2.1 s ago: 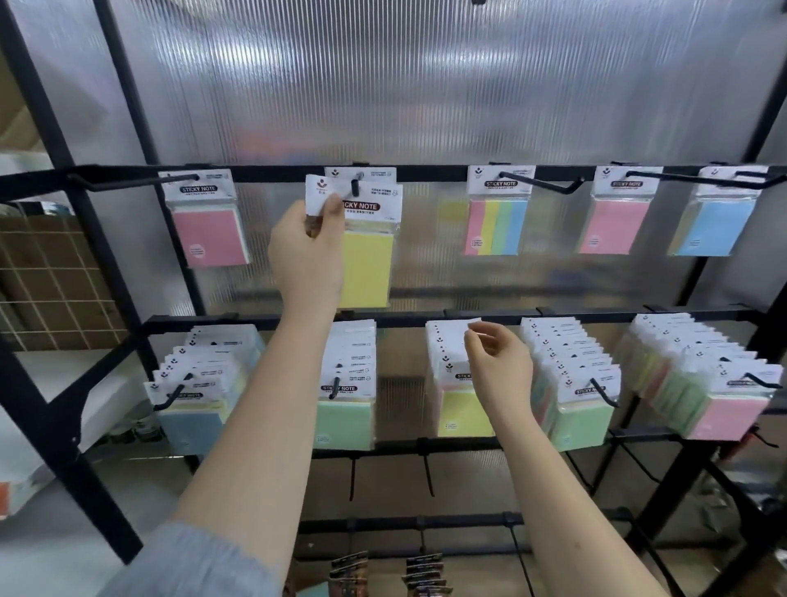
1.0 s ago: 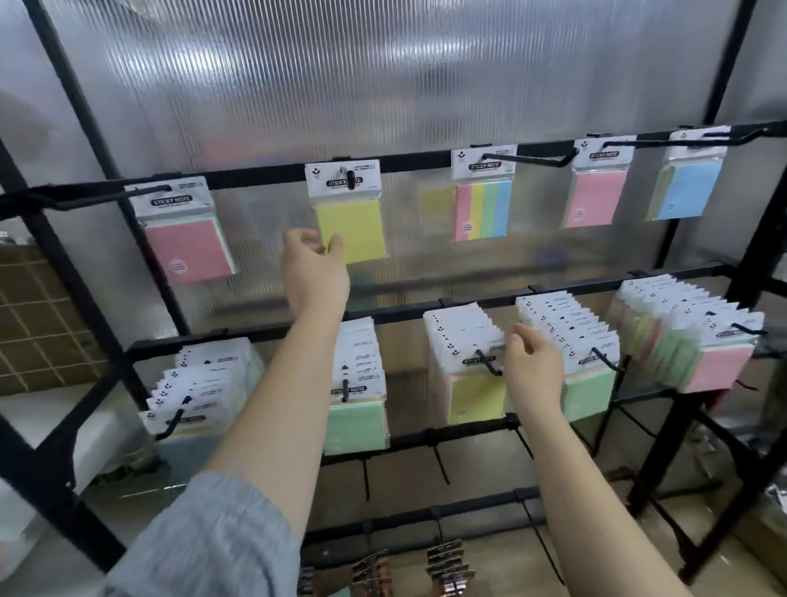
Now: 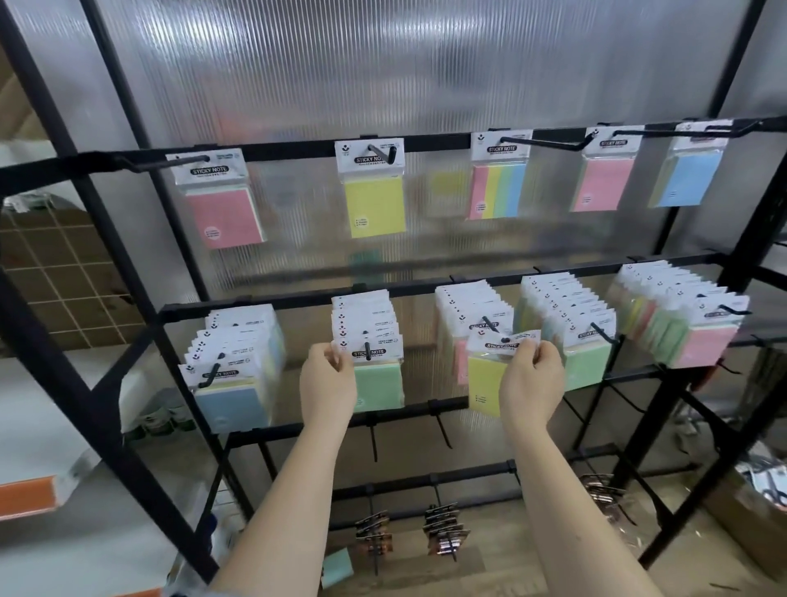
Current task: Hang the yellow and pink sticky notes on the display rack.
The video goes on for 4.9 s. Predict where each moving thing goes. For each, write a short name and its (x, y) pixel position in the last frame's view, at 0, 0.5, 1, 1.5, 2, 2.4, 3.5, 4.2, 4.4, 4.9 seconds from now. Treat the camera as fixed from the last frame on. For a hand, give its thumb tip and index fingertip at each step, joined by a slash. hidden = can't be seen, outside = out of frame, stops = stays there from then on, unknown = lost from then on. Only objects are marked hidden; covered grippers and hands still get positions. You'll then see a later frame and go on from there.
yellow sticky note pack: (493, 374) (494, 332) (480, 317) (442, 295) (390, 236) (384, 206) (374, 192) stops
green sticky note pack: (375, 375) (379, 377) (373, 385) (353, 392) (269, 366) (261, 364) (272, 336) (380, 308) (454, 298) (589, 280)
left hand: (339, 347)/(338, 350) (360, 364)/(351, 371) (358, 367)/(346, 367) (323, 353)/(321, 390) (221, 331)/(243, 357) (208, 327)/(231, 347) (221, 294)/(243, 319) (347, 263)/(345, 306) (422, 257)/(424, 297) (555, 248)/(559, 287)
right hand: (535, 340)/(521, 365) (538, 292)/(533, 328) (518, 271)/(506, 303) (467, 245)/(461, 278) (412, 181)/(417, 220) (407, 139)/(417, 183) (391, 152)/(392, 159) (524, 199)/(518, 198) (602, 195)/(593, 193) (630, 161)/(645, 154)

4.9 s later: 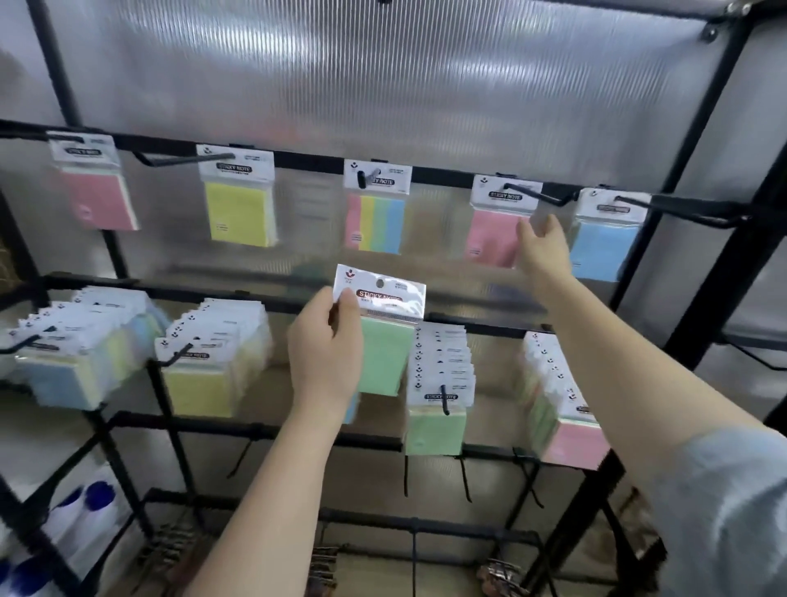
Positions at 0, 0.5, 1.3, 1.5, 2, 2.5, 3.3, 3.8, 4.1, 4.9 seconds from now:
green sticky note pack: (379, 332) (369, 324) (409, 308) (419, 304) (523, 257) (542, 254) (494, 226) (490, 236) stops
pink sticky note pack: (499, 223) (508, 229) (560, 255) (578, 258) (639, 372) (662, 377) (640, 346) (618, 335) (546, 330) (111, 305)
left hand: (344, 289)/(334, 332) (338, 276)/(330, 318) (378, 256)/(370, 301) (388, 251)/(377, 296) (515, 199)/(491, 247) (540, 194)/(520, 237) (490, 185)/(472, 204) (470, 203)/(476, 227) (428, 238)/(444, 248) (48, 282)/(69, 296)
right hand: (522, 218)/(553, 215) (536, 215)/(521, 219) (600, 212)/(585, 242) (623, 222)/(609, 257) (697, 324)/(665, 358) (711, 330)/(678, 348) (683, 295)/(653, 312) (649, 286)/(633, 306) (576, 282)/(559, 310) (140, 260)/(131, 302)

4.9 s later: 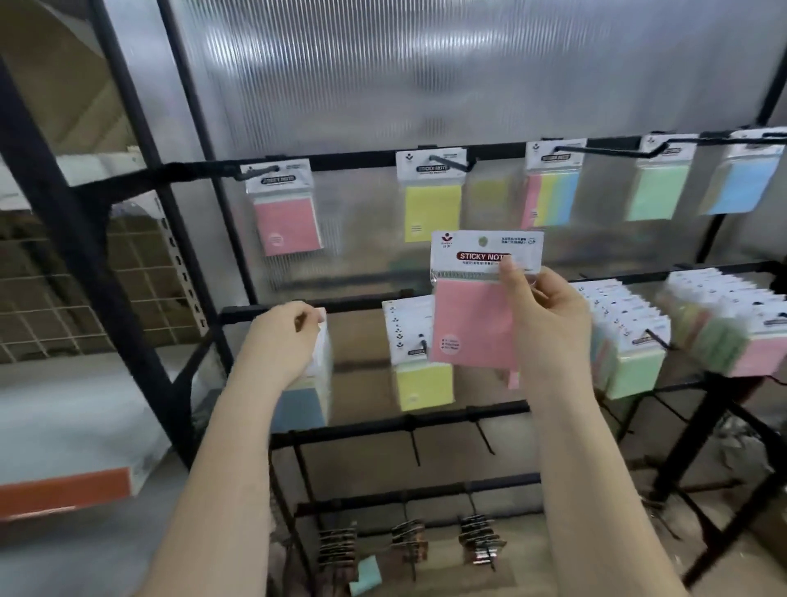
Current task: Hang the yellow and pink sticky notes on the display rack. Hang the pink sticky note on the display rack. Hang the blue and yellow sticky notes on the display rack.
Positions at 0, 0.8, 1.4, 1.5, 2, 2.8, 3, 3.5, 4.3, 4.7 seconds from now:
pink sticky note pack: (481, 302) (257, 223) (259, 233) (268, 228) (282, 208) stops
blue sticky note pack: (299, 404) (299, 404) (299, 404) (299, 404) (299, 404) (295, 396) (299, 400) (295, 412) (270, 388) (312, 368)
yellow sticky note pack: (424, 375) (424, 375) (424, 375) (424, 375) (424, 375) (424, 375) (424, 375) (423, 374) (423, 393) (464, 358)
left hand: (309, 308)/(326, 317) (248, 378)/(256, 359) (233, 375)/(245, 359) (236, 376)/(245, 359) (241, 378)/(247, 360) (262, 379)/(254, 366) (268, 381)/(259, 380) (260, 384)/(274, 401) (230, 343)/(241, 373) (275, 319)/(282, 348)
right hand: (506, 255)/(497, 295) (258, 169)/(265, 205) (263, 176)/(279, 217) (270, 172)/(287, 213) (296, 175)/(312, 186) (410, 257)/(405, 268) (444, 306)/(435, 312) (451, 349)/(455, 342) (445, 356)/(431, 373) (479, 311)/(489, 346)

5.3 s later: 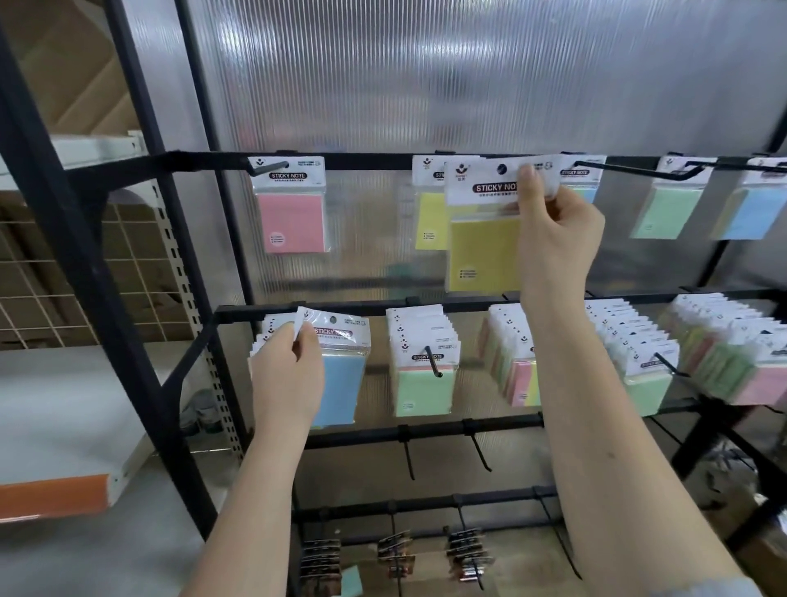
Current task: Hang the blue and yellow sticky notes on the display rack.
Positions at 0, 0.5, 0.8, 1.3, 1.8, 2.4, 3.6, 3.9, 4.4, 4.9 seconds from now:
blue sticky note pack: (334, 370) (347, 357) (347, 349) (344, 339) (361, 344) (588, 347) outside outside outside (776, 205)
yellow sticky note pack: (492, 227) (482, 227) (454, 214) (446, 208) stops
left hand: (303, 320)/(301, 361) (316, 306)/(316, 342) (317, 299)/(317, 337) (312, 289)/(314, 321) (327, 289)/(324, 329) (572, 291)/(554, 333) outside outside outside outside/(776, 197)
right hand: (525, 166)/(541, 226) (501, 166)/(515, 212) (480, 166)/(463, 191) (470, 171)/(475, 172) (530, 247)/(512, 254) (764, 370)/(736, 359) outside outside outside outside/(780, 345)

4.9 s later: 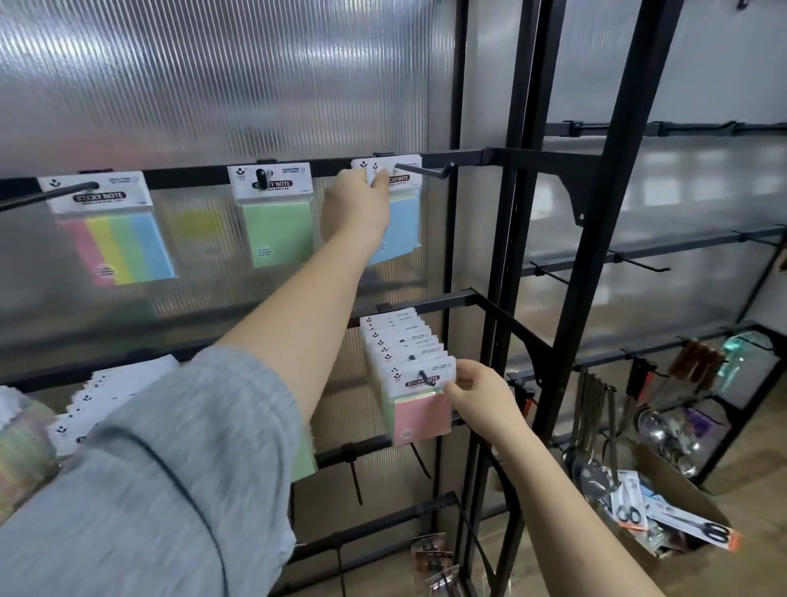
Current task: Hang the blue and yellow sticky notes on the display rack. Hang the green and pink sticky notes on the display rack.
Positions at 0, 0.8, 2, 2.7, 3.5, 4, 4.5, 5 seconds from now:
pink sticky note pack: (422, 405) (419, 405) (424, 425) (432, 414) (318, 409) (12, 467) outside outside
green sticky note pack: (303, 458) (303, 458) (303, 458) (279, 468) (71, 541) outside hidden hidden
left hand: (377, 167)/(371, 205) (353, 218)/(330, 243) (225, 457)/(222, 475) (257, 452)/(259, 455) (24, 493)/(66, 510) outside unknown
right hand: (447, 382)/(434, 368) (437, 382)/(446, 366) (462, 380)/(456, 416) (482, 368)/(459, 397) (340, 350)/(346, 403) outside/(8, 465) outside outside

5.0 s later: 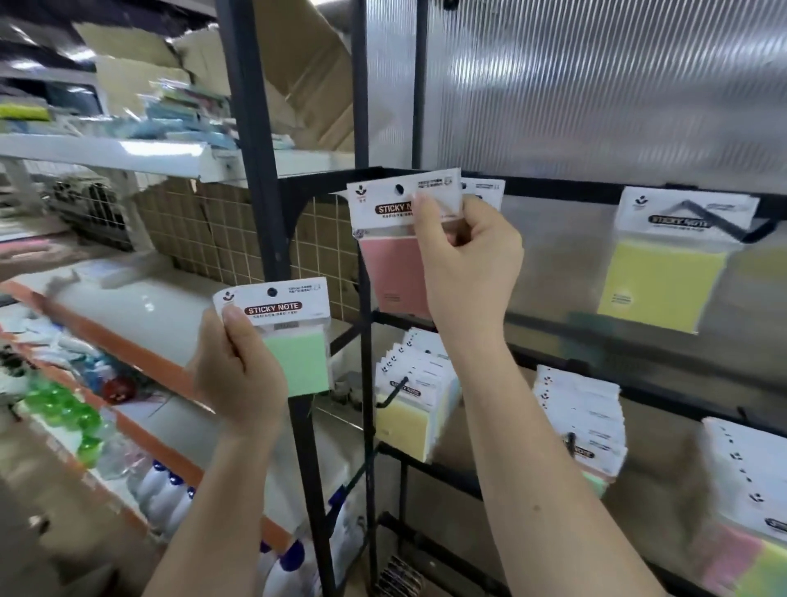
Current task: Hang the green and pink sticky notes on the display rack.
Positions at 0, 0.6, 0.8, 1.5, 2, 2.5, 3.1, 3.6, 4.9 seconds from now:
pink sticky note pack: (405, 247) (410, 242) (409, 241) (463, 230) (466, 229) (463, 230) (463, 230) (463, 230) hidden
green sticky note pack: (285, 341) (287, 326) (279, 329) (294, 320) (311, 319) (329, 341) (591, 470) hidden outside
left hand: (219, 308)/(246, 328) (243, 295)/(268, 313) (242, 297)/(267, 315) (259, 283)/(285, 304) (282, 277)/(304, 304) (310, 287)/(337, 307) (570, 363)/(539, 425) unknown
right hand: (421, 191)/(422, 220) (422, 182)/(414, 209) (420, 177)/(408, 206) (467, 182)/(471, 215) (485, 192)/(512, 186) (547, 336)/(533, 336) outside outside outside

